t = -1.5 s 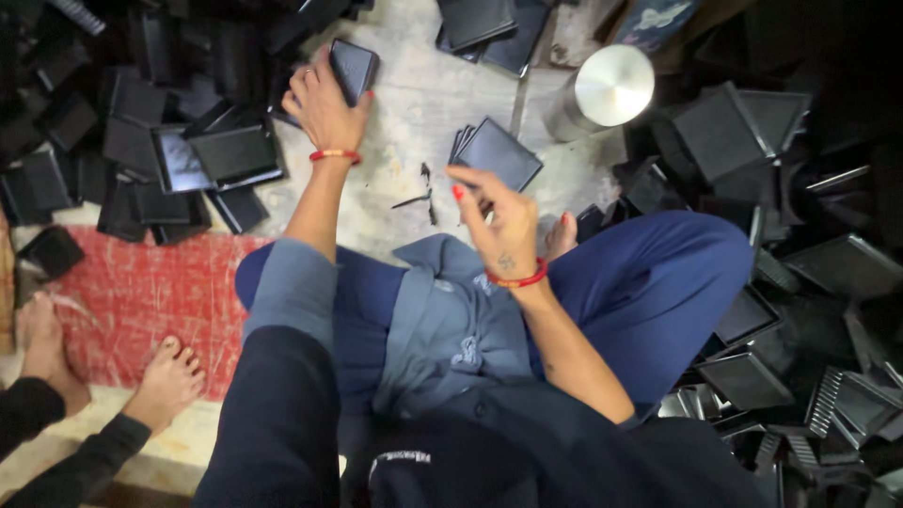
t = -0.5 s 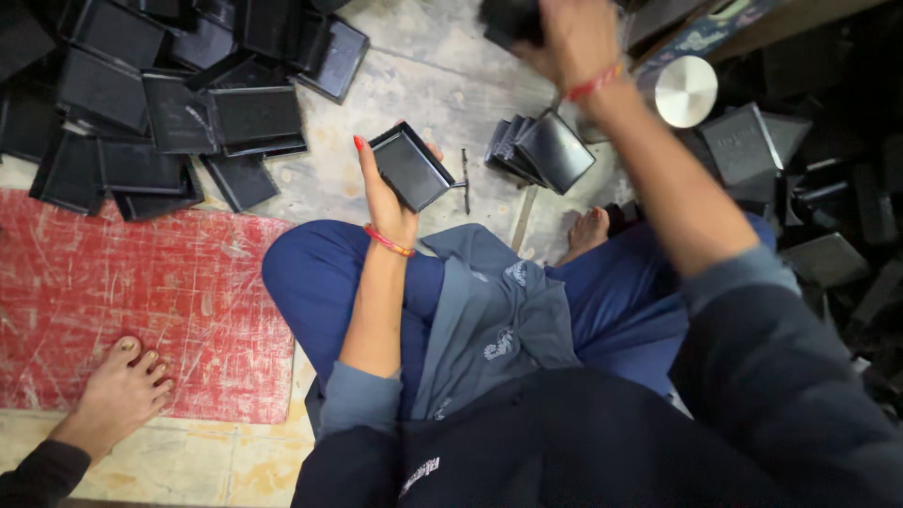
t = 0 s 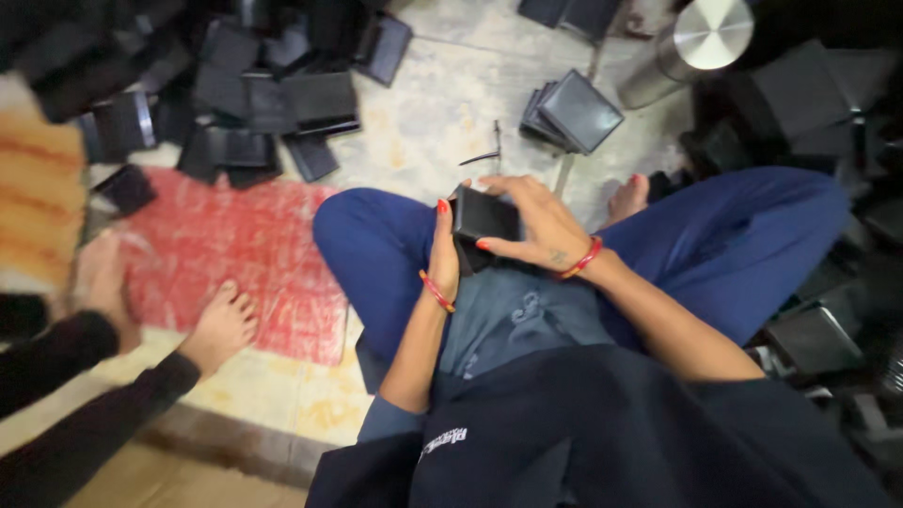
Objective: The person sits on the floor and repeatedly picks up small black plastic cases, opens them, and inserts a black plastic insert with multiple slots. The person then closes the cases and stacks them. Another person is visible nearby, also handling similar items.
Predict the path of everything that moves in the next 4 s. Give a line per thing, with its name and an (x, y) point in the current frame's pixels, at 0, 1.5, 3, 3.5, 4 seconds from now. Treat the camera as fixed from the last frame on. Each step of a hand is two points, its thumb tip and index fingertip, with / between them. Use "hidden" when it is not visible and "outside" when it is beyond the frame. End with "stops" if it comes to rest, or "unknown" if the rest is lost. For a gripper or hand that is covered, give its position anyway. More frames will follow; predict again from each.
black plastic case base: (467, 240) (462, 189) hidden hidden hidden
black plastic case lid: (488, 220) (462, 182) (585, 119) stops
left hand: (437, 198)/(465, 181) (470, 188)/(451, 162) (425, 74)/(391, 53) (440, 78)/(423, 58) (443, 86)/(427, 58)
right hand: (484, 240)/(483, 172) (488, 204)/(491, 184) unknown

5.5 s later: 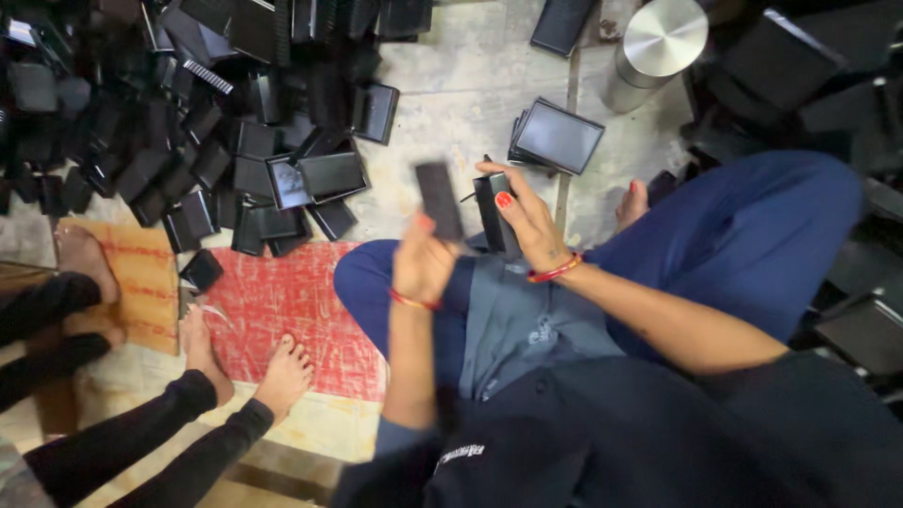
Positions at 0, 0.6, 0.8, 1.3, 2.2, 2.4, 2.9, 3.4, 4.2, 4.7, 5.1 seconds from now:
black plastic case lid: (494, 210) (495, 229) (492, 240) (521, 253) (563, 135) stops
black plastic case base: (439, 200) (471, 230) (480, 238) (514, 250) hidden hidden hidden hidden hidden hidden hidden
black plastic case lid: (562, 24) (562, 24) (562, 24) (562, 24) (562, 24) (562, 24) (557, 40) (448, 88) (478, 227) (484, 219) (482, 251)
black plastic case base: hidden hidden hidden hidden hidden hidden hidden hidden hidden (394, 184) (468, 253)
left hand: (423, 220)/(429, 193) (456, 230)/(456, 205) (468, 231)/(451, 200) (530, 273)/(501, 230) (508, 106)/(491, 80) (504, 79)/(498, 59) (564, 73)/(534, 22) (437, 133)/(417, 82) (454, 85)/(440, 60) (365, 174)/(355, 139) (451, 232)/(466, 212)
right hand: (493, 204)/(480, 170) (502, 213)/(482, 184) (488, 227)/(471, 192) (504, 227)/(523, 200) (584, 130)/(615, 85) (583, 144)/(599, 101) (576, 170)/(573, 160) (518, 209)/(522, 189) (472, 259)/(467, 196) (471, 228)/(472, 188) (473, 248)/(466, 214)

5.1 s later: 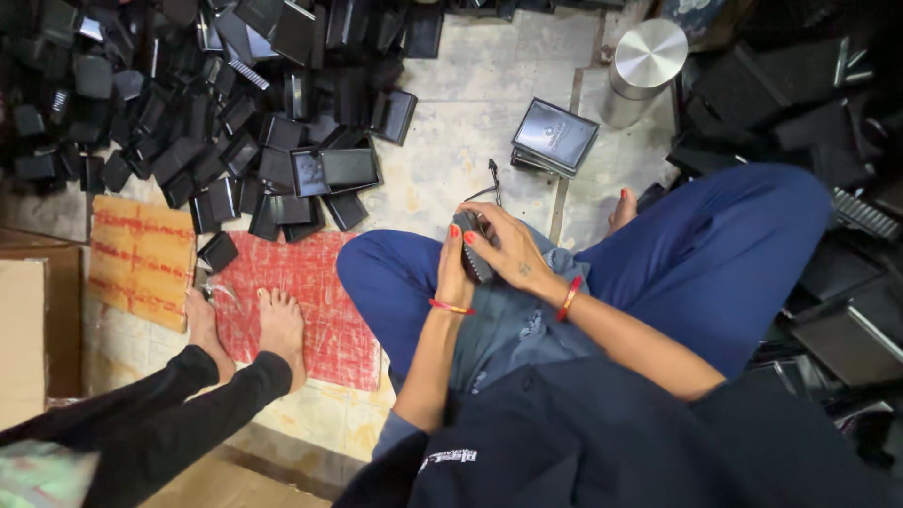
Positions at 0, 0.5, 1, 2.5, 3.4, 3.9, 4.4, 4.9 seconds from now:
black plastic case lid: (478, 243) (481, 239) (495, 229) (567, 132) stops
black plastic case base: (467, 247) (466, 240) (458, 229) (561, 138) hidden hidden hidden hidden
black plastic case lid: (422, 31) hidden hidden hidden (437, 60) (473, 220) (478, 231) (484, 226)
left hand: (453, 228)/(469, 212) (482, 245)/(466, 208) (439, 231)/(469, 225) (541, 116)/(527, 97) (458, 90)/(448, 84) (472, 248)/(464, 238) (411, 109)/(396, 94) (385, 132)/(371, 112)
right hand: (470, 238)/(467, 208) (477, 225)/(465, 202) (494, 202)/(477, 195) (580, 125)/(595, 112) (511, 204)/(511, 199) (492, 205)/(485, 195) (483, 212)/(471, 205) (490, 204)/(472, 198)

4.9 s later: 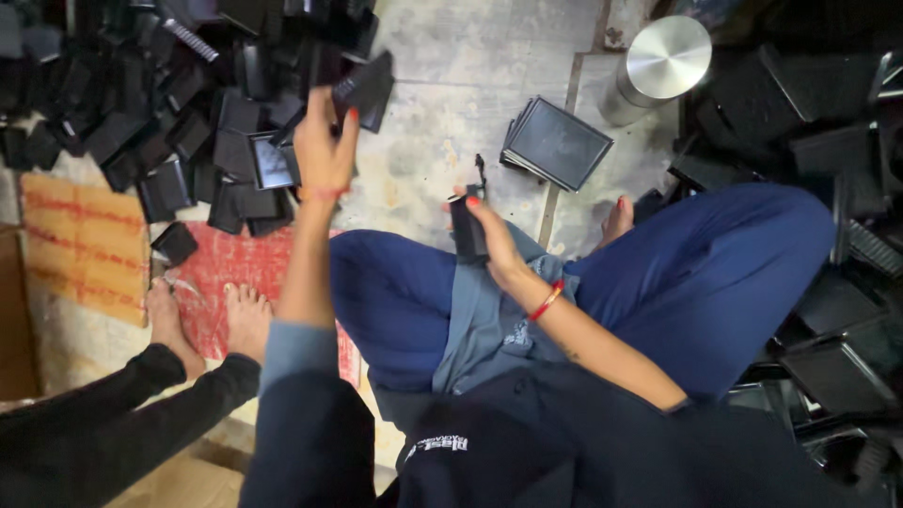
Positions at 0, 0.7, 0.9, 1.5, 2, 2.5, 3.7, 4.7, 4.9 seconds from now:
black plastic case lid: (467, 227) (453, 260) (468, 250) (457, 233) (447, 268) (521, 163) (558, 141) stops
black plastic case base: (364, 92) (438, 258) (433, 240) (446, 223) (436, 260) (510, 156) hidden hidden hidden
black plastic case base: (367, 100) (367, 100) (367, 100) (367, 100) (367, 100) (367, 100) (400, 108) (376, 177) (386, 178)
left hand: (356, 116)/(339, 93) (416, 223)/(436, 202) (405, 224)/(413, 197) (452, 230)/(431, 196) (438, 264)/(417, 236) (485, 144)/(470, 115) (414, 116)/(381, 88) (346, 178)/(359, 165) (352, 179)/(372, 163)
right hand: (474, 201)/(455, 190) (441, 269)/(429, 217) (469, 219)/(449, 189) (461, 239)/(447, 196) (446, 240)/(453, 221) (549, 166)/(563, 124) (471, 248)/(457, 243) unknown

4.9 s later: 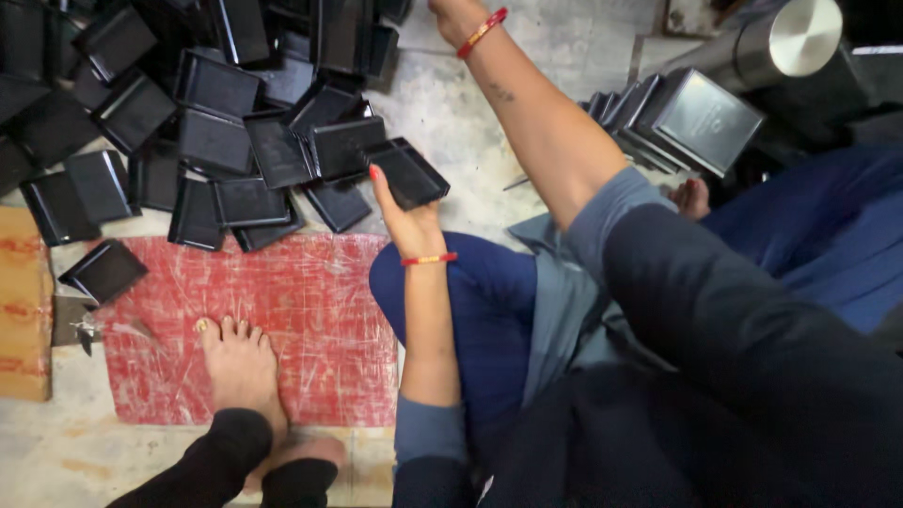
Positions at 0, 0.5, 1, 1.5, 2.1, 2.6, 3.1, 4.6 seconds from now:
black plastic case base: (409, 172) (421, 171) (494, 199) (528, 232) (580, 300) (575, 219) hidden hidden
black plastic case lid: hidden (435, 137) (494, 183) (559, 224) (562, 292) (551, 206) (664, 97) (651, 105)
left hand: (372, 173)/(387, 155) (383, 156)/(402, 143) (481, 183)/(467, 141) (502, 217)/(484, 184) (552, 312)/(520, 269) (496, 213)/(460, 192) (636, 65)/(600, 24) (531, 141)/(523, 109)

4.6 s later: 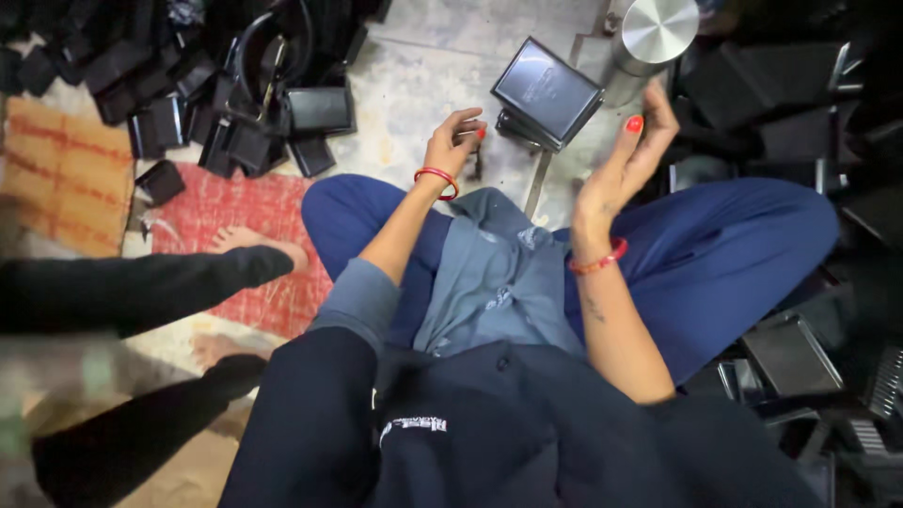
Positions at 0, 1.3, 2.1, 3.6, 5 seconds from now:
stack of closed black plastic cases: (546, 96) (528, 128) (394, 194) (261, 356) (271, 357)
black plastic case lid: (547, 90) (529, 124) (388, 188) (227, 348) (235, 349)
left hand: (488, 130)/(485, 101) (505, 174)/(502, 123) (422, 250)/(392, 207) (387, 336)/(331, 303) (395, 341)/(327, 318)
right hand: (624, 118)/(641, 91) (513, 169)/(524, 106) (419, 254)/(386, 187) (322, 372)/(239, 352) (322, 378)/(253, 340)

